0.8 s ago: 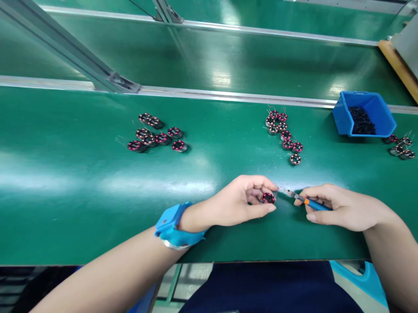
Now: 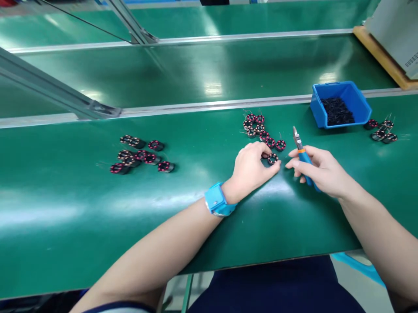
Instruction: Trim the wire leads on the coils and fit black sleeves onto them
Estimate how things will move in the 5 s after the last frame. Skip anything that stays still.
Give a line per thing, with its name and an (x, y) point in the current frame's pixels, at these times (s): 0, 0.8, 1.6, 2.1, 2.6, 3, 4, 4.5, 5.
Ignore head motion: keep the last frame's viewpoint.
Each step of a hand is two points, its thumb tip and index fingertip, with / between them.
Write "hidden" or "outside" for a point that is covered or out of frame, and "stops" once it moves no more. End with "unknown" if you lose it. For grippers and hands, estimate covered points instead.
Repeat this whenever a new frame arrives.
blue-handled wire cutters: (302, 152) (281, 180) (282, 180) (286, 169) (303, 158) (295, 161) (285, 187) (286, 194) (287, 194)
black coil with copper windings: (272, 158) (271, 202) (276, 207) (272, 185) (271, 189) (271, 188) (246, 197) (244, 199) (243, 199)
left hand: (279, 166)/(272, 162) (250, 152)/(242, 168) (281, 175)/(271, 186) (279, 195)/(273, 184) (277, 202)/(271, 188) (276, 200)/(266, 185) (257, 209)/(264, 194) stops
right hand: (287, 165)/(289, 159) (273, 206)/(272, 190) (273, 210)/(274, 192) (270, 189)/(275, 174) (283, 176)/(290, 165) (277, 180)/(284, 166) (283, 205)/(274, 199) (286, 214)/(278, 207) (286, 210)/(279, 207)

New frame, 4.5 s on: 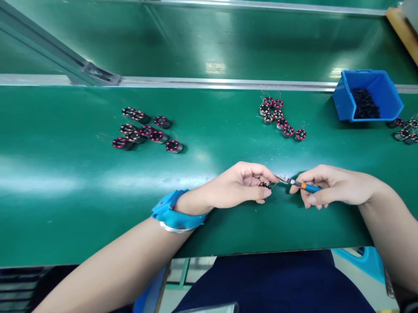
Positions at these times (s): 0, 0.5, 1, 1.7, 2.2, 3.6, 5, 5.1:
blue-handled wire cutters: (302, 185) (303, 185) (303, 185) (305, 175) (325, 151) (302, 163) (308, 158) (321, 148)
black coil with copper windings: (265, 186) (264, 187) (264, 188) (265, 186) (180, 144) stops
black coil with copper windings: (268, 117) (268, 117) (268, 117) (268, 117) (268, 117) (291, 183) (287, 183) (288, 184)
left hand: (274, 198)/(281, 185) (274, 198)/(282, 185) (273, 201)/(283, 189) (272, 195)/(280, 182) (244, 146)/(236, 128) (297, 184)/(280, 186) (292, 197)/(285, 182) (293, 197)/(286, 183)
right hand: (303, 205)/(291, 198) (303, 202)/(292, 198) (304, 205)/(291, 199) (303, 192)/(291, 187) (319, 165)/(307, 153) (288, 189)/(290, 168) (289, 173)/(296, 162) (297, 164)/(305, 154)

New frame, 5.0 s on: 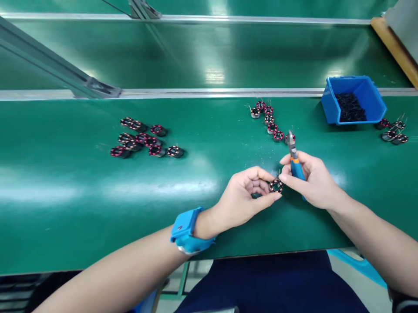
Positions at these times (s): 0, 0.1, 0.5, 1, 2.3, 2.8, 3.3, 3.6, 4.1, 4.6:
blue-handled wire cutters: (295, 162) (306, 152) (309, 150) (296, 158) (302, 188) (303, 186) (304, 184) (304, 189) (302, 190) (302, 185)
black coil with copper windings: (276, 186) (276, 188) (273, 184) (276, 186) (261, 190) (261, 191) (261, 194) stops
left hand: (281, 200)/(275, 186) (282, 200)/(275, 187) (280, 195)/(271, 181) (282, 198)/(271, 177) (270, 204)/(277, 186) stops
right hand: (276, 177)/(284, 166) (284, 168)/(292, 158) (286, 166)/(295, 156) (275, 178)/(283, 160) (300, 207)/(296, 202) unknown

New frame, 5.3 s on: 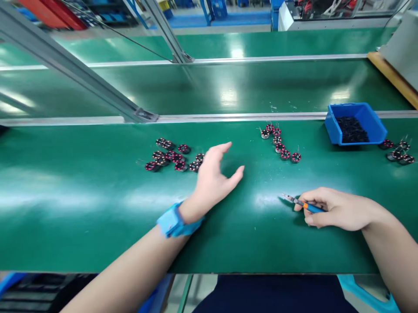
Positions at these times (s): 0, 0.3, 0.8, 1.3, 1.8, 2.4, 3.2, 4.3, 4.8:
blue-handled wire cutters: (306, 204) (304, 204) (301, 182) (300, 177) (296, 181) (296, 180) (298, 179) (314, 167) (310, 203)
black coil with copper windings: (265, 134) (264, 132) (289, 201) (291, 191) (291, 197) (291, 194) (291, 194) (279, 201) (268, 200)
left hand: (241, 166)/(233, 144) (268, 138)/(259, 118) (291, 214)/(296, 185) (279, 193)/(264, 196) (287, 190)/(278, 194) (284, 178)/(281, 187) (277, 171)/(268, 181) (285, 214)/(280, 200) (277, 214)/(282, 201)

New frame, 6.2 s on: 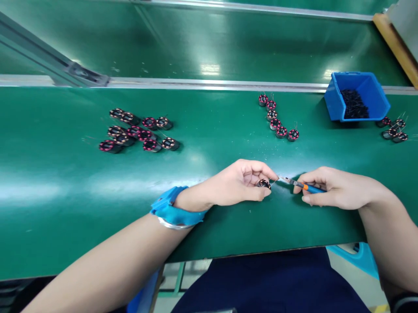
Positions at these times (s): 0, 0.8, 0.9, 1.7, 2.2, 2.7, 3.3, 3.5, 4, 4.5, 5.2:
blue-handled wire cutters: (305, 187) (303, 185) (302, 186) (303, 190) (302, 189) (304, 174) (292, 178) (293, 177) (294, 168) (294, 161) (297, 160)
black coil with copper windings: (264, 184) (266, 184) (266, 183) (266, 193) (266, 194) (246, 169) (173, 138) stops
black coil with pink windings: (263, 100) (263, 100) (263, 100) (263, 100) (263, 100) (263, 100) (259, 100) (255, 105) (282, 190) (287, 185) (283, 176)
left hand: (272, 199)/(279, 184) (275, 198)/(278, 182) (274, 199)/(278, 182) (271, 208)/(281, 195) (271, 208)/(282, 194) (245, 174)/(246, 151) (265, 103)/(263, 88) (261, 109)/(259, 89) (292, 209)/(285, 175) (282, 182)/(271, 189) (283, 186)/(268, 185)
right hand: (302, 201)/(298, 200) (299, 201)/(296, 202) (299, 200)/(294, 201) (302, 206)/(293, 202) (300, 204)/(293, 202) (298, 186)/(291, 183) (290, 190)/(285, 189) (289, 189)/(284, 185) (277, 179)/(279, 177) (281, 174)/(279, 164) (281, 179)/(281, 166)

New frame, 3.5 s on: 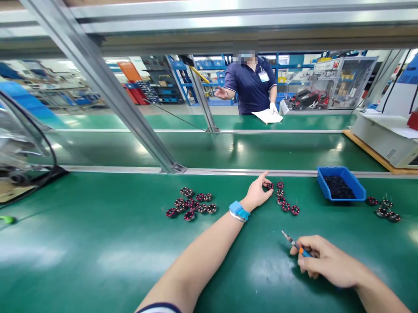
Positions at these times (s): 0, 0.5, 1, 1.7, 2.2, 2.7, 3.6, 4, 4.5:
blue-handled wire cutters: (301, 250) (300, 239) (300, 232) (301, 232) (305, 228) (302, 231) (306, 228) (304, 232) (304, 236)
black coil with pink windings: (270, 186) (290, 263) (293, 257) (289, 246) (293, 239) (292, 246) (288, 243) (291, 247) (279, 257)
left hand: (274, 188)/(273, 175) (303, 293)/(294, 248) (290, 254)/(281, 262) (291, 258)/(278, 256) (293, 247)/(285, 235) (281, 230)/(274, 228) (294, 257)/(290, 246) (297, 263)/(292, 250) (286, 276)/(283, 255)
right hand: (298, 264)/(294, 260) (285, 250)/(288, 249) (288, 245)/(289, 236) (288, 250)/(290, 237) (291, 240)/(293, 231) (289, 247)/(291, 236) (291, 239)/(294, 230) (291, 242)/(294, 234) (294, 245)/(293, 242)

